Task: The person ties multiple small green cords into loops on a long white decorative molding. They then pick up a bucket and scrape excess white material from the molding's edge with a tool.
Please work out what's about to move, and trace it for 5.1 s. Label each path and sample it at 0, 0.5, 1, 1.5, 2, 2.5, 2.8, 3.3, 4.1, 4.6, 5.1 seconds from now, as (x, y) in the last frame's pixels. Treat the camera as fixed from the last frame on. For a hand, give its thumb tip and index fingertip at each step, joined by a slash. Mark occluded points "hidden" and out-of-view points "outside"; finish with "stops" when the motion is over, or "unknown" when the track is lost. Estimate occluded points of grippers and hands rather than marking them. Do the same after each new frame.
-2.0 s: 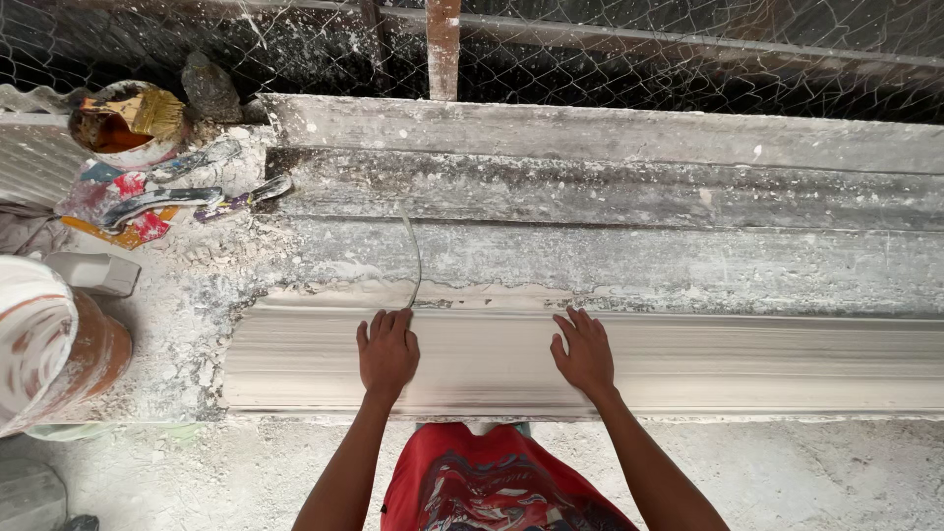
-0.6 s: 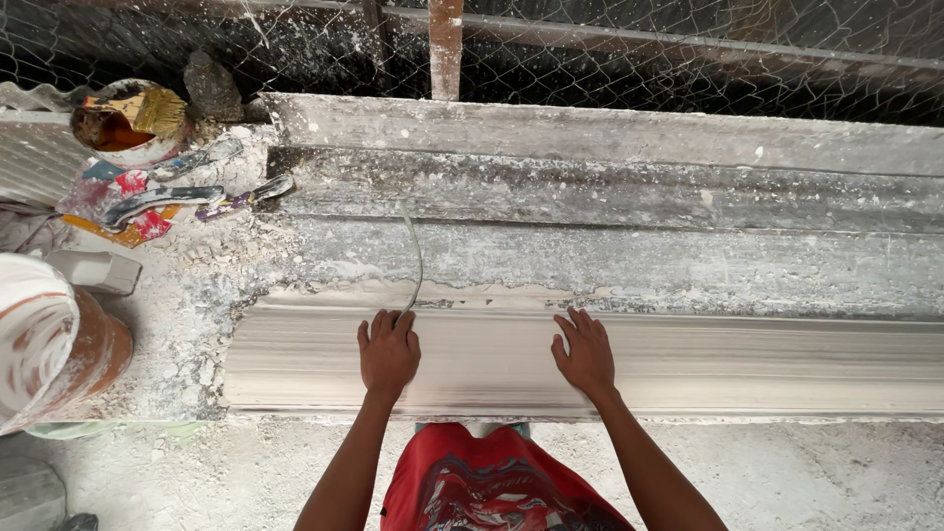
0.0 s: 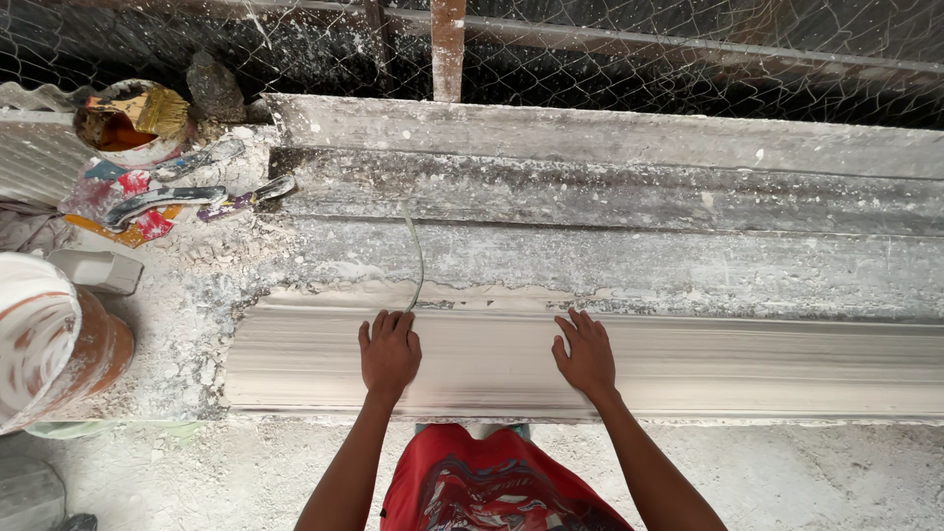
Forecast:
thin green cord: (422, 267) (422, 267) (415, 273) (405, 271) (411, 369) (486, 364) (484, 373) (475, 385) (463, 377) (473, 371) (474, 420)
left hand: (410, 331)/(409, 314) (410, 333)/(409, 314) (416, 336)/(425, 322) (426, 334)/(447, 314) (476, 352)/(477, 344) (500, 360)/(500, 356) (501, 375)/(498, 368) (489, 390)/(484, 374) (464, 382)/(458, 364) (464, 388)/(470, 368) (464, 373)/(463, 369)
right hand: (554, 335)/(557, 314) (554, 335)/(557, 314) (554, 333)/(557, 312) (553, 333)/(557, 310) (538, 354)/(533, 338) (513, 359)/(509, 353) (510, 366)/(508, 364) (496, 377)/(496, 379) (481, 376)/(474, 375) (477, 376)/(489, 374) (475, 371)/(475, 376)

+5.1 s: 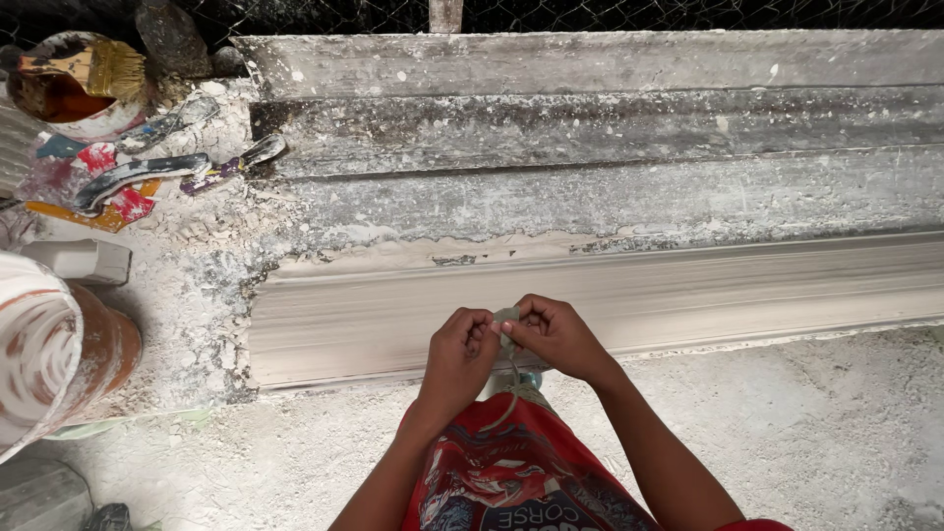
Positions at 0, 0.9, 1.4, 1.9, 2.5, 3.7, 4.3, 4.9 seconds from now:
thin green cord: (513, 372) (649, 287) (571, 321) (492, 359) (489, 367) (651, 274) (515, 331) (506, 349)
thin green cord: hidden (470, 299) (439, 302) stops
thin green cord: hidden hidden hidden hidden hidden (428, 308) (394, 295) (395, 288)
left hand: (498, 328)/(496, 323) (404, 283)/(405, 292) (392, 227)/(379, 217) (497, 308)/(498, 296) (497, 309)/(492, 300) (361, 262)/(367, 267) (376, 226)/(378, 225) (494, 302)/(494, 298)
right hand: (506, 325)/(506, 329) (778, 285)/(767, 287) (619, 281)/(608, 282) (509, 307)/(505, 298) (500, 307)/(501, 300) (743, 271)/(732, 272) (527, 284)/(519, 283) (506, 305)/(503, 301)

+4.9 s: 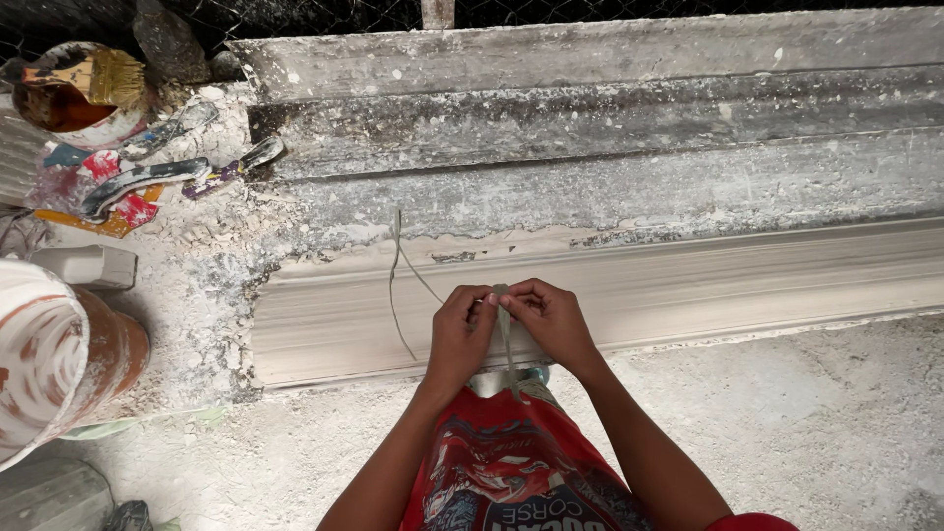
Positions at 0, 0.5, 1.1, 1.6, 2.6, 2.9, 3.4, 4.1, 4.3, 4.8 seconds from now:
thin green cord: (507, 345) (502, 338) (654, 273) (626, 336) (515, 296) (519, 296) (537, 366) (552, 287) (546, 301) (543, 289)
thin green cord: hidden hidden (468, 263) (449, 285) stops
left hand: (494, 298)/(495, 294) (495, 304)/(489, 299) (388, 248)/(389, 252) (381, 235)/(370, 221) (507, 316)/(514, 325) (514, 321)/(517, 329) (492, 357)/(512, 344) (502, 312)/(508, 309) (507, 318)/(509, 315) (527, 331)/(524, 327)
right hand: (507, 301)/(504, 296) (501, 305)/(501, 299) (765, 265)/(749, 270) (679, 259)/(670, 260) (526, 288)/(499, 293) (524, 290)/(501, 299) (514, 348)/(511, 360) (509, 319)/(492, 310) (517, 315)/(501, 304) (532, 308)/(523, 305)

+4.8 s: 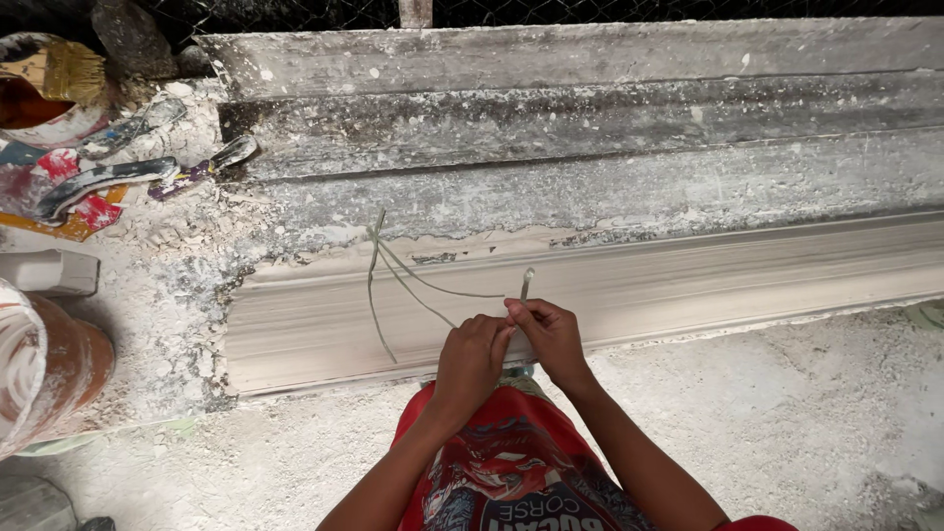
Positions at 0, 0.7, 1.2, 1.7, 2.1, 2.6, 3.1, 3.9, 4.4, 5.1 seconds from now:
thin green cord: (525, 289) (567, 298) (597, 304) (616, 293) (614, 283) (609, 294) (602, 287) (611, 290) stops
left hand: (510, 331)/(507, 327) (585, 353)/(588, 347) (591, 308)/(593, 306) (607, 289)/(604, 285) (615, 294)/(612, 283) (607, 300)/(616, 299) (604, 296)/(603, 294) (613, 298)/(607, 289) (599, 299)/(602, 296) (603, 310)/(608, 317)
right hand: (514, 308)/(505, 305) (575, 345)/(566, 346) (594, 306)/(592, 305) (615, 292)/(621, 282) (615, 286)/(614, 281) (613, 294)/(608, 283) (608, 299)/(604, 290) (621, 292)/(613, 286) (610, 294)/(600, 280) (624, 286)/(614, 290)

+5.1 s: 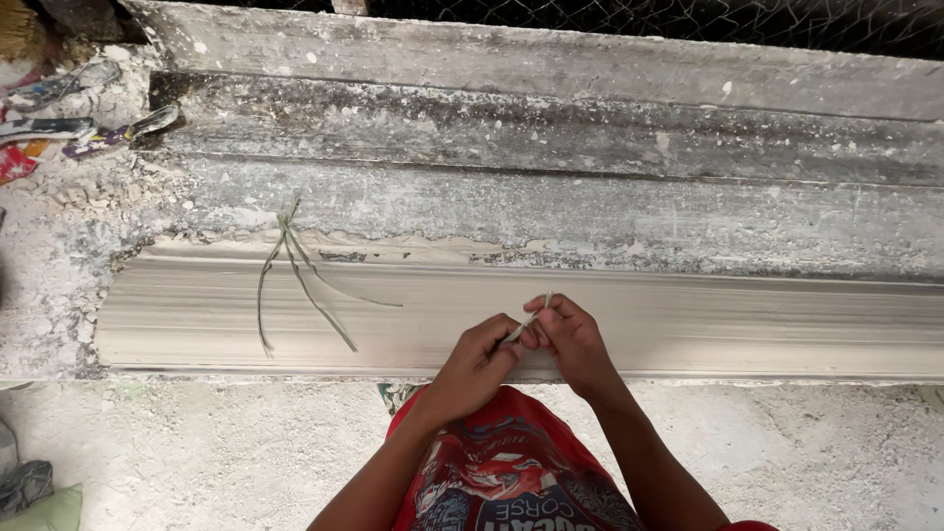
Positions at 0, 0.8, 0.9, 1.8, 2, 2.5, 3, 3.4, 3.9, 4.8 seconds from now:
thin green cord: (528, 322) (491, 324) (502, 318) (512, 321) (520, 348) (493, 317) (519, 331) (518, 323) (490, 331) (486, 327)
left hand: (511, 339)/(518, 347) (478, 305)/(491, 293) (478, 308)/(495, 304) (476, 334)/(488, 347) (502, 369)/(514, 384) (471, 306)/(490, 307) (504, 338)/(507, 337) (480, 323)/(491, 330) (483, 311)/(488, 303) (480, 309)/(483, 309)
right hand: (549, 317)/(537, 320) (531, 349)/(535, 353) (545, 323)/(546, 331) (551, 311)/(548, 319) (546, 313)/(540, 321) (537, 324)/(541, 332) (541, 319)/(541, 326) (545, 313)/(543, 322) (515, 355)/(519, 362) (519, 354)/(525, 359)

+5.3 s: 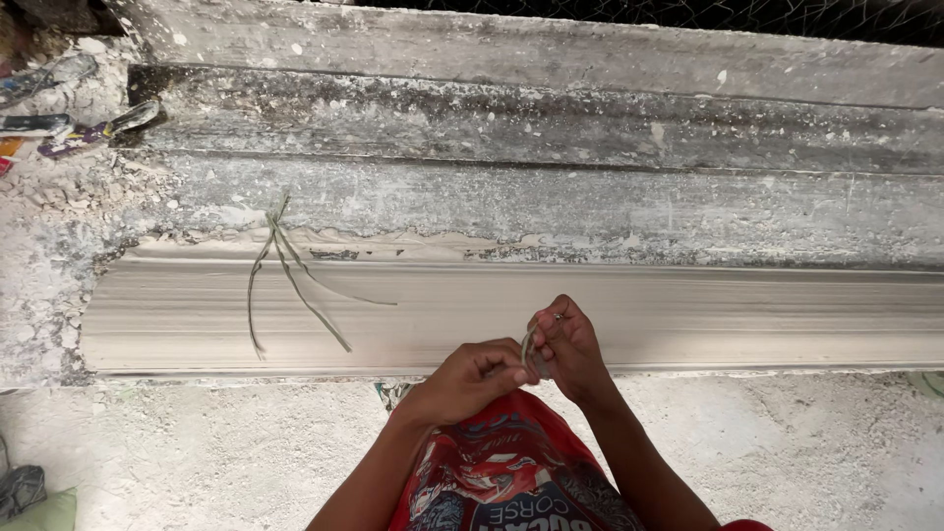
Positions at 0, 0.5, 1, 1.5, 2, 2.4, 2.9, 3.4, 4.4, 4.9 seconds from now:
thin green cord: (527, 345) (505, 329) (507, 331) (527, 343) (495, 323) (498, 320) (453, 289) (443, 274) stops
thin green cord: (327, 288) (327, 288) (327, 288) (327, 288) (327, 288) (327, 288) (327, 288) (327, 288) (489, 329) (510, 304)
left hand: (519, 370)/(525, 381) (480, 321)/(491, 320) (502, 341)/(507, 341) (492, 346)/(515, 359) (485, 311)/(476, 311) (469, 311)/(476, 304) (434, 276)/(433, 288) (364, 294)/(365, 270) (483, 341)/(487, 333) (502, 334)/(507, 330)
right hand: (548, 320)/(546, 325) (539, 334)/(542, 339) (532, 338)/(535, 345) (552, 320)/(550, 324) (526, 347)/(529, 350) (538, 327)/(539, 330) (541, 313)/(531, 312) (560, 317)/(549, 315) (516, 319)/(484, 323) (540, 301)/(525, 317)

